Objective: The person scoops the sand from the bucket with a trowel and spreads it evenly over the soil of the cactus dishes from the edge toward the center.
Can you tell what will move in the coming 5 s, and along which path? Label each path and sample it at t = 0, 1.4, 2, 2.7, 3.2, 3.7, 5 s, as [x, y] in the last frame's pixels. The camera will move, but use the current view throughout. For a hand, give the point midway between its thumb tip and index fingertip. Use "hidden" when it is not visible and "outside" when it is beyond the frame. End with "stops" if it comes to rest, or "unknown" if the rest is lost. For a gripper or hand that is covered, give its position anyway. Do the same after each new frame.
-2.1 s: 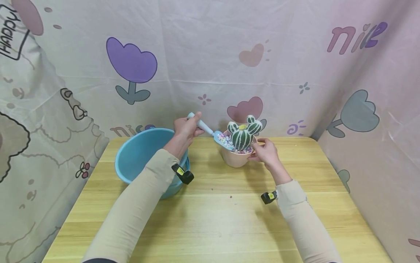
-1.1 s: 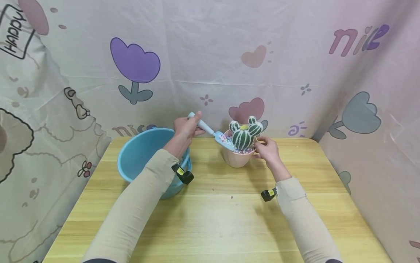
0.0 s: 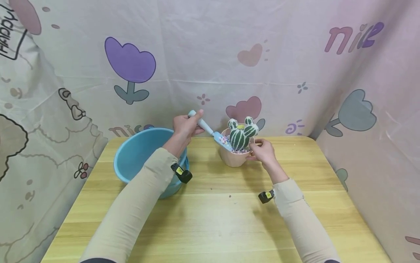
light blue trowel: [213, 134] [213, 135] [214, 134] [213, 134] [213, 134] [214, 133] [196, 131]
left hand: [196, 114] [197, 114] [200, 112] [199, 112] [200, 109] [202, 107] [179, 105]
right hand: [250, 143] [248, 141] [247, 141] [246, 141] [245, 141] [245, 142] [243, 154]

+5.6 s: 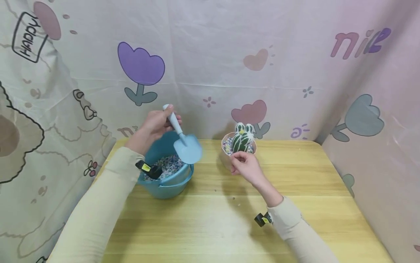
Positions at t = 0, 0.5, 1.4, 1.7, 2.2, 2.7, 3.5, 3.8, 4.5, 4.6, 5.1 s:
light blue trowel: [182, 136] [160, 134] [152, 146] [156, 147] [164, 146] [168, 150] [165, 154] [164, 156] [161, 157] [161, 155] [154, 144]
left hand: [169, 108] [146, 104] [144, 122] [149, 126] [153, 128] [163, 134] [158, 135] [156, 137] [146, 134] [143, 132] [128, 122]
right hand: [227, 160] [208, 156] [189, 141] [185, 145] [181, 150] stops

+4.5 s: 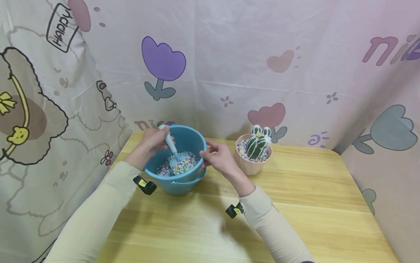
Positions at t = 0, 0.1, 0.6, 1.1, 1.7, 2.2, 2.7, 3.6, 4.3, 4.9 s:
light blue trowel: [175, 153] [175, 151] [170, 140] [170, 133] [187, 128] [203, 126] [213, 128] [223, 129] stops
left hand: [163, 130] [160, 127] [147, 116] [144, 114] [160, 108] [175, 106] [187, 107] [199, 110] stops
right hand: [196, 147] [196, 147] [196, 147] [200, 146] [232, 157] [257, 154] [271, 150] [273, 151] [270, 151] [268, 152]

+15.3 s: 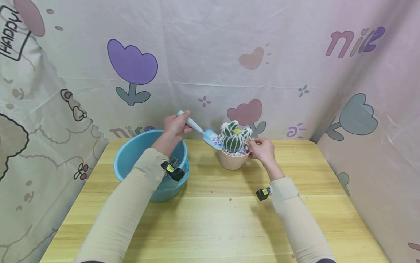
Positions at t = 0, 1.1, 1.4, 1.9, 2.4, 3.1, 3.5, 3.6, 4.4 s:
left hand: [183, 113] [187, 113] [189, 111] [186, 110] [186, 111] [192, 109] stops

